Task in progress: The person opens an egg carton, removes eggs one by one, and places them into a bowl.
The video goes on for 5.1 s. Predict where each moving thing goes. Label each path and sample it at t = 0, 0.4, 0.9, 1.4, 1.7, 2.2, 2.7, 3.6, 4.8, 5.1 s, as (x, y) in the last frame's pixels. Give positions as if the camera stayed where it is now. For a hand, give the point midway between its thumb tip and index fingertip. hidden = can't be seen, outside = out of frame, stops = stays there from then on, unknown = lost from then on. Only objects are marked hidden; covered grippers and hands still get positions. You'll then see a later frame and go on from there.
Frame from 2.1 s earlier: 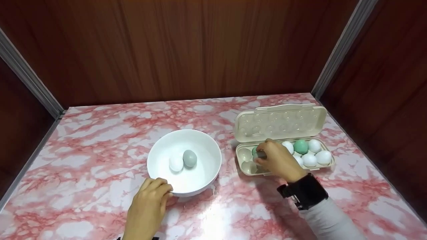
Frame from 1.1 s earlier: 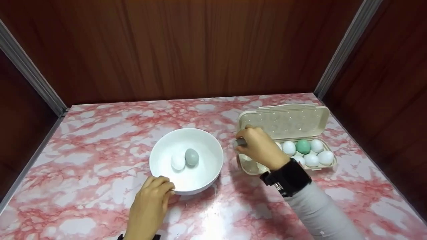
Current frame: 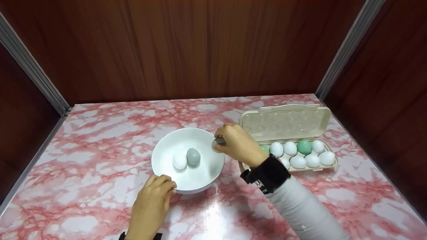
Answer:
gray egg: (219, 143) (210, 144) (198, 146) (189, 154) (184, 155) (179, 161) (175, 165) (171, 169) (173, 172) (178, 174)
right hand: (218, 141) (210, 142) (199, 144) (192, 154) (187, 154) (181, 160) (179, 162) (175, 166) (175, 167) (182, 168)

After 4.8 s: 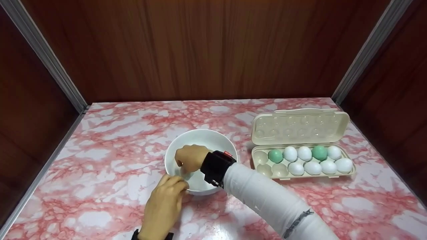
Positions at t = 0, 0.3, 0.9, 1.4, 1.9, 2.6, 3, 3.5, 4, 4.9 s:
gray egg: (185, 173) (190, 175) (193, 175) (197, 174) stops
right hand: (187, 167) (194, 169) (195, 169) (194, 164) (213, 149) (257, 134) (272, 137) (272, 149) (274, 154) (275, 152)

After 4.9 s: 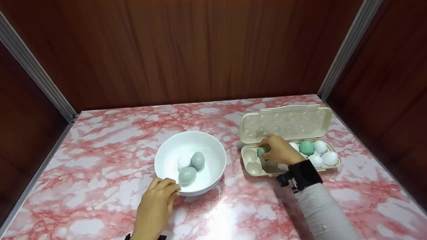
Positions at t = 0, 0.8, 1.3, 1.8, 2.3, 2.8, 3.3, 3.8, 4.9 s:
green egg: (263, 152) (262, 147) (252, 145) (237, 141) (217, 136) (199, 132) (190, 133) (189, 138) (190, 154)
right hand: (263, 149) (261, 147) (250, 144) (236, 141) (216, 137) (198, 133) (190, 134) (189, 139) (190, 149)

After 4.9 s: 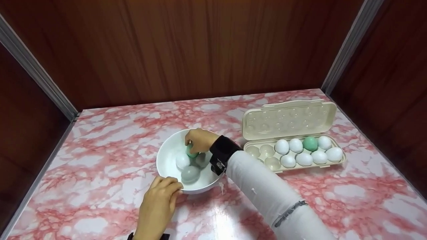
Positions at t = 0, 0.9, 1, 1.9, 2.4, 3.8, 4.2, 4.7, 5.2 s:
right hand: (192, 147) (195, 148) (196, 147) (213, 133) (247, 134) (285, 158) (287, 161) (287, 157) (287, 152)

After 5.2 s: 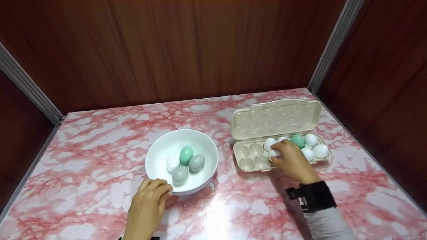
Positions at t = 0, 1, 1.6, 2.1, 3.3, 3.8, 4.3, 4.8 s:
white egg: (273, 155) (256, 147) (234, 142) (208, 138) (163, 155) (164, 164) (166, 168) (169, 173)
right hand: (275, 151) (256, 144) (235, 138) (206, 135) (165, 153) (165, 163) (167, 167) (170, 171)

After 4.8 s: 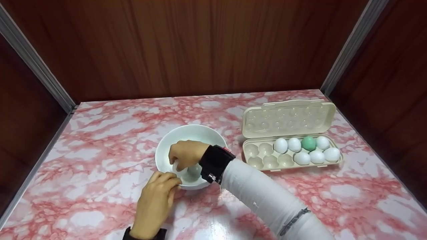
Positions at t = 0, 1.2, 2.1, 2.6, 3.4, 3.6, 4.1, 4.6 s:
white egg: (179, 167) (184, 174) (185, 170) stops
right hand: (179, 165) (184, 167) (200, 155) (230, 141) (273, 131) (277, 133) (279, 137) (280, 144)

